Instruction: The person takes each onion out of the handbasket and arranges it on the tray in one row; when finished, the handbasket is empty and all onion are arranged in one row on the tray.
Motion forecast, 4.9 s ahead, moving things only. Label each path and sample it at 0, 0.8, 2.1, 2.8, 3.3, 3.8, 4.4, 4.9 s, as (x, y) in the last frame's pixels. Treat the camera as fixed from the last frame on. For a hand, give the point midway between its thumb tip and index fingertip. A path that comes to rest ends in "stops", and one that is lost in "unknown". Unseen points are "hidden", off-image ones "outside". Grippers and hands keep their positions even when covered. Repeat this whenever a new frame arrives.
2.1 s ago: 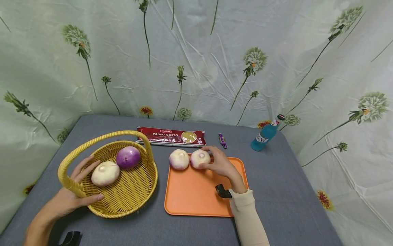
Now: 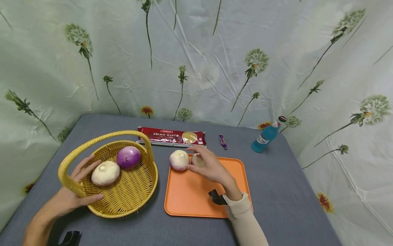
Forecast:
right hand: (184, 159) (160, 174) (123, 180) (112, 170) (110, 164) (114, 164) (120, 163) (121, 163)

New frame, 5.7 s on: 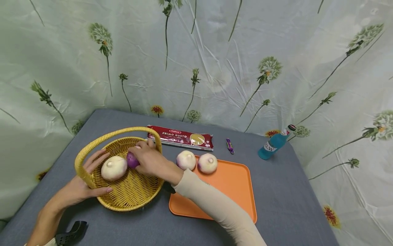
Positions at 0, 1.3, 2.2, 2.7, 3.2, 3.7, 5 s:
purple onion with white top: (136, 160) (150, 168) (185, 165) (206, 164) (215, 164) (225, 164) (231, 165)
right hand: (129, 159) (144, 170) (180, 164) (201, 162) (213, 164) (221, 163) (224, 164)

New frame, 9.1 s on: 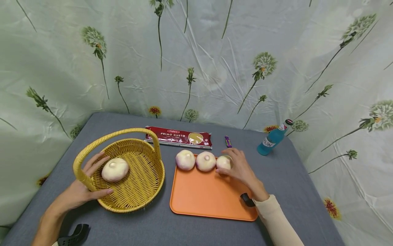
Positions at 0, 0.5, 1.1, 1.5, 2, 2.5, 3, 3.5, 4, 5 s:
right hand: (217, 163) (214, 160) (203, 160) (192, 162) (176, 166) (165, 169) (152, 173) (139, 173) (129, 173) (111, 175)

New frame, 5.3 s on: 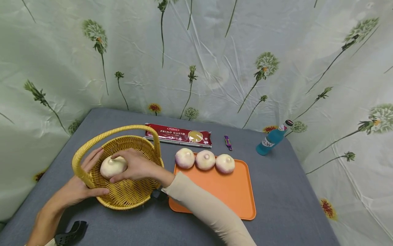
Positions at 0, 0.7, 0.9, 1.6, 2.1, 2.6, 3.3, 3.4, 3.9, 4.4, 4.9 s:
large white onion: (114, 167) (113, 170) (112, 172) (114, 177) (116, 174) (124, 170) (134, 173) (136, 173) (153, 170) (168, 170) (190, 164)
right hand: (107, 171) (109, 171) (109, 172) (109, 175) (111, 172) (117, 169) (129, 171) (131, 171) (148, 171) (163, 170) (186, 164)

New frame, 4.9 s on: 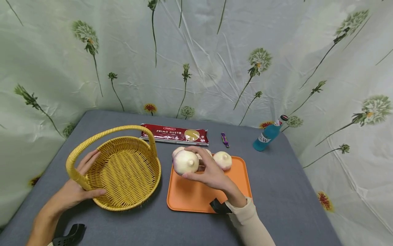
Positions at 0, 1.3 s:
large white onion: (186, 163) (239, 155)
right hand: (181, 163) (237, 153)

